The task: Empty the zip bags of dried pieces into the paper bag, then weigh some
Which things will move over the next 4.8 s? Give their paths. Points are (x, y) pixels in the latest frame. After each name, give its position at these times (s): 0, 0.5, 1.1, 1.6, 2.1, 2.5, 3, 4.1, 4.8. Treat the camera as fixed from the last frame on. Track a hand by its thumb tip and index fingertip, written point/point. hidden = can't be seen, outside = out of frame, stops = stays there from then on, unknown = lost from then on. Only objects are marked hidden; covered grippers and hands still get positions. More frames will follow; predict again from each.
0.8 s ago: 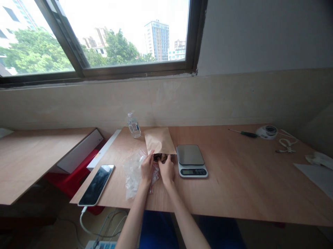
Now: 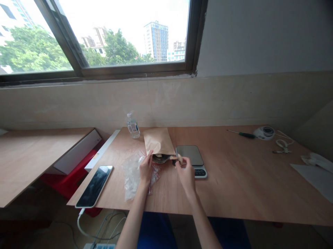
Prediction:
handful of dark and pale dried pieces: (178, 160) (188, 152) (188, 151) (191, 152) stops
round pale dried piece: hidden hidden hidden hidden hidden hidden (166, 160) (171, 152) (171, 152)
right hand: (178, 160)/(180, 158) (189, 154)/(191, 145) (190, 151)/(187, 145) (193, 148)/(190, 146) (154, 164)/(152, 156) (156, 159)/(154, 153) (167, 163)/(165, 158) (153, 159)/(153, 153) (159, 158)/(157, 154)

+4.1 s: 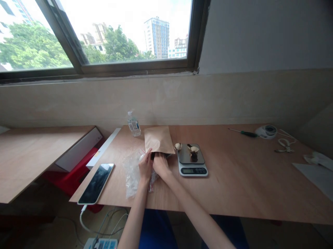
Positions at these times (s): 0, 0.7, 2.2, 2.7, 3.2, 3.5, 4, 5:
round pale dried piece: (178, 147) (178, 147) (178, 147) (178, 147) (178, 147) (178, 147) (171, 151) (186, 150)

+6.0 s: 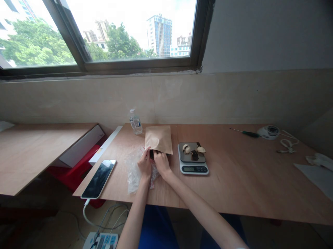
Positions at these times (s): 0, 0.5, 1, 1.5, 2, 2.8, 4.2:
long tan dried piece: hidden hidden (159, 157) (185, 156) (170, 169) hidden (174, 170)

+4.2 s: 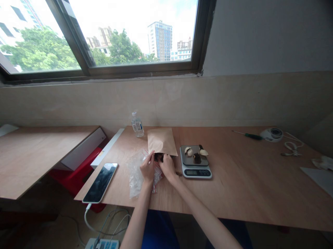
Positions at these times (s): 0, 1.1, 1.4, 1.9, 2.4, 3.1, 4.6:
clear zip bag: (140, 172) (140, 172) (140, 172) (140, 172) (143, 171) (154, 173) (142, 161)
left hand: (154, 156)/(154, 151) (150, 155)/(150, 150) (149, 155)/(150, 149) (155, 168)/(151, 167) (158, 170)/(155, 168) (172, 193)/(177, 188) (157, 172)/(155, 168)
right hand: (160, 158)/(161, 157) (198, 165)/(194, 160) (215, 173)/(209, 168) (217, 173)/(212, 171) (217, 173)/(211, 172) (194, 174)/(186, 168) (162, 168)/(164, 167)

